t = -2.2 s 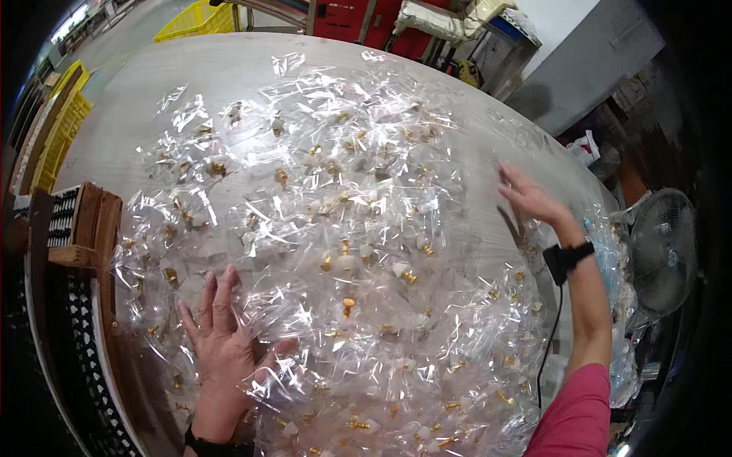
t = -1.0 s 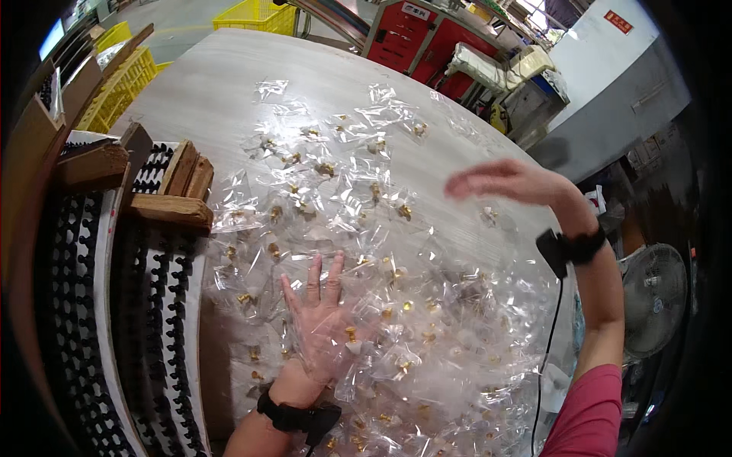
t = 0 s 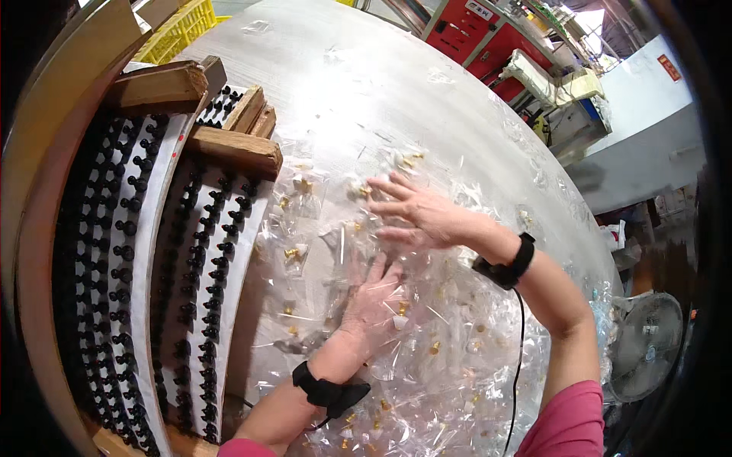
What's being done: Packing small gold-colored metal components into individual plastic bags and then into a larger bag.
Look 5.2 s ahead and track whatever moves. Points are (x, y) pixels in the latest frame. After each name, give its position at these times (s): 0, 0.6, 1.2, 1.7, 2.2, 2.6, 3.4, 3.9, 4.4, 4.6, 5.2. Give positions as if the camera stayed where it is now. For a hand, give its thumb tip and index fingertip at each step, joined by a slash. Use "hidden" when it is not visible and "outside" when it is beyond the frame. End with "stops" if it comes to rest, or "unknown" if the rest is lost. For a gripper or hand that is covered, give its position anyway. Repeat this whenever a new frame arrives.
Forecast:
pile of small clear bags with gold parts: (412, 320) (420, 367) (420, 367) (452, 362) (467, 399) (428, 398) (429, 431) (438, 426) stops
left hand: (428, 313)/(429, 275) (404, 244)/(408, 215) (458, 304)/(452, 278) (531, 263)/(537, 241) (521, 331)/(521, 292) (353, 274)/(317, 237) outside/(252, 445) (287, 444)/(277, 426) (277, 438)/(266, 418) (282, 435)/(272, 408) outside
right hand: (387, 240)/(372, 205) (536, 273)/(532, 230) (555, 274)/(542, 250) (545, 299)/(550, 277) (542, 374)/(538, 346) (557, 414)/(565, 385) unknown

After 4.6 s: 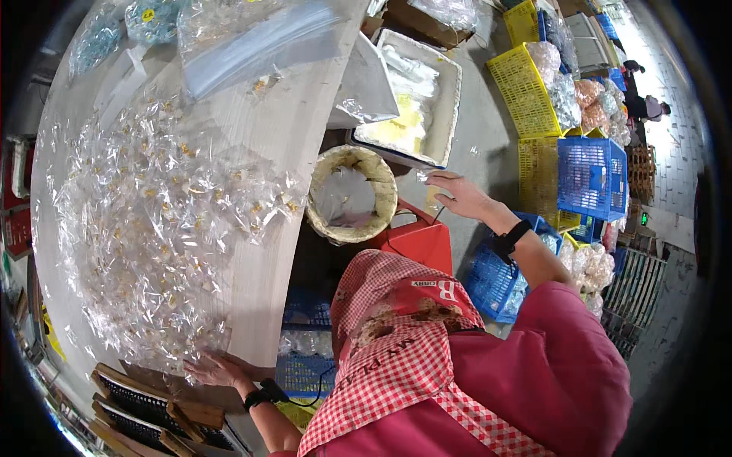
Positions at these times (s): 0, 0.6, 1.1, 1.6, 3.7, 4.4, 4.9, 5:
red plastic stool: (419, 243) (445, 242) (451, 211) (451, 211) (451, 211) (431, 260) (392, 264) (399, 259)
left hand: (204, 351)/(182, 360) (233, 349)/(202, 350) (244, 258)/(214, 250) (225, 245)/(189, 240) (249, 206)/(237, 191) (297, 204)/(284, 187) (312, 207)/(303, 183) (312, 206)/(304, 183)
right hand: (438, 197)/(428, 181) (449, 214)/(442, 206) (353, 190)/(346, 183) (309, 187)/(300, 182) (505, 322)/(507, 310) (442, 255)/(433, 234) (446, 253)/(439, 233) (458, 252)/(452, 234)

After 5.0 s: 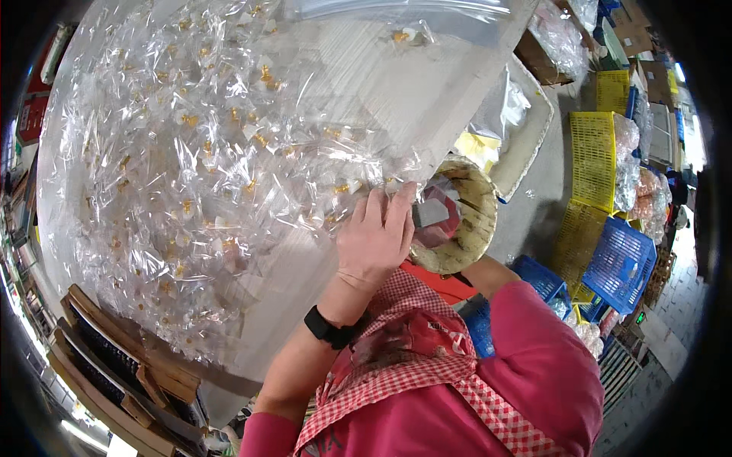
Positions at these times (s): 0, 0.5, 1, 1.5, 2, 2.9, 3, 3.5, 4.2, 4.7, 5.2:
small clear bag with a gold part: (403, 37) (403, 37) (403, 37) (387, 85) (367, 148) (394, 68) (396, 66) (419, 36) hidden hidden hidden
left hand: (404, 213)/(409, 185) (408, 226)/(402, 199) (387, 353)/(377, 350) (349, 264)/(340, 252) (360, 194)/(343, 185) (380, 169)/(359, 134) (380, 166)/(360, 131) (352, 159)/(338, 136) (356, 123)/(337, 117) (355, 123)/(334, 116) (350, 118)/(330, 111)
right hand: (497, 299)/(495, 277) (538, 316)/(534, 300) (518, 202)/(508, 189) (407, 62)/(382, 49) (392, 151)/(364, 140) (401, 44)/(388, 48) (403, 42)/(391, 46) (427, 3)/outside (349, 53)/(332, 44) (353, 59)/(335, 43) (345, 72)/(326, 50)

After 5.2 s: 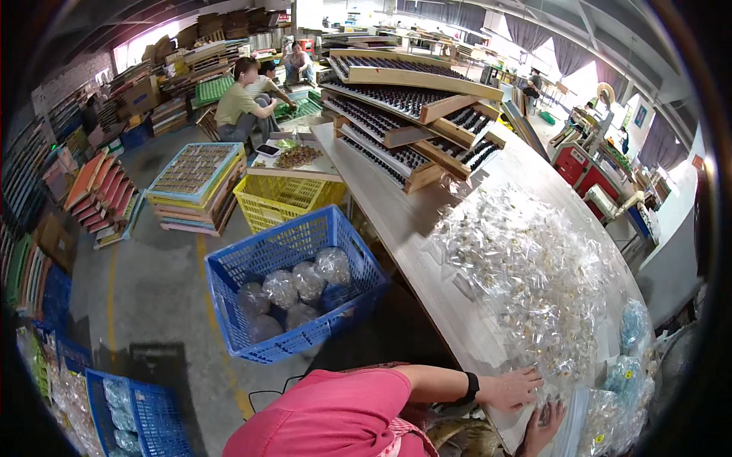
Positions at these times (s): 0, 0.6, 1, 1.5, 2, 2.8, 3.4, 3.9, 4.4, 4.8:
left hand: (518, 409)/(525, 399) (517, 410)/(521, 403) (521, 408)/(525, 406) (515, 412)/(529, 404) (524, 411)/(530, 404) (386, 408)/(406, 407) (391, 407)/(402, 402) (389, 407)/(404, 403) (394, 408)/(405, 405) (433, 381)/(446, 371)
right hand: (538, 409)/(550, 402) (540, 413)/(550, 406) (539, 414)/(549, 406) (540, 413)/(548, 407) (543, 414)/(555, 408) (550, 416)/(565, 410) (542, 412)/(556, 406) stops

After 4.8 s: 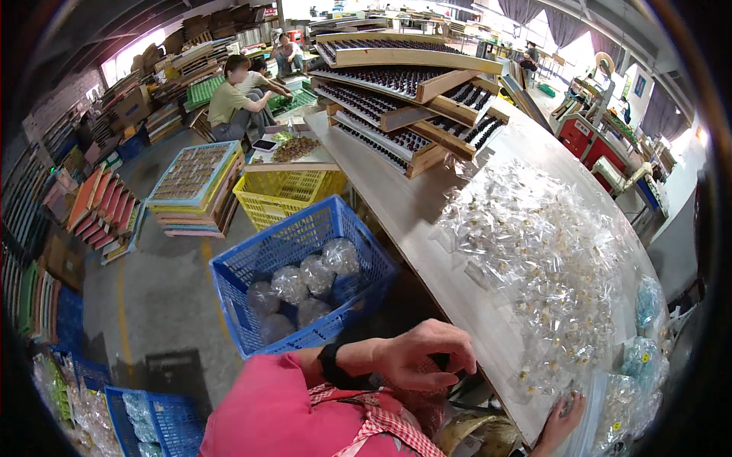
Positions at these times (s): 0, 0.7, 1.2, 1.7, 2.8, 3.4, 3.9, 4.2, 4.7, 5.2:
left hand: (448, 386)/(462, 375) outside outside (435, 228)/(432, 210) stops

